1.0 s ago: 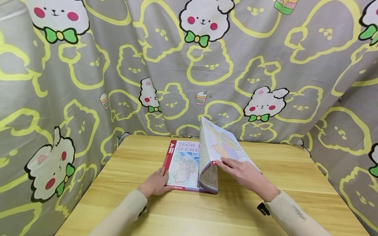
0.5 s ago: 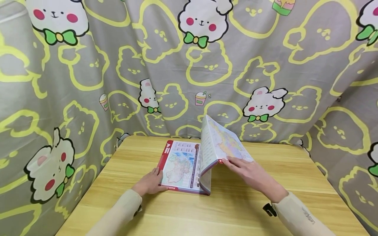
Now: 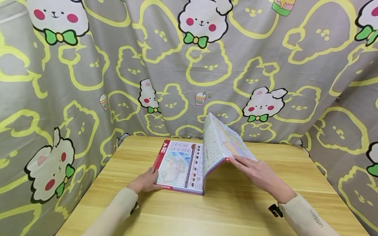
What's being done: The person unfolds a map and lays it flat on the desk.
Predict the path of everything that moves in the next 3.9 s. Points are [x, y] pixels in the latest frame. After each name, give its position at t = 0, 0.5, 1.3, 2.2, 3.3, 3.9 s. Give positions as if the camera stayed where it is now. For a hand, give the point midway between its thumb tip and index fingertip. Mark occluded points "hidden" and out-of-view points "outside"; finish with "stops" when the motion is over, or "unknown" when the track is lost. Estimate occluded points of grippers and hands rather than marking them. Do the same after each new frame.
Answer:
left hand: [160, 180] [156, 179] [147, 177] [142, 175] [138, 174] [138, 175]
right hand: [236, 165] [241, 167] [246, 171] [248, 179] [243, 187] [240, 190]

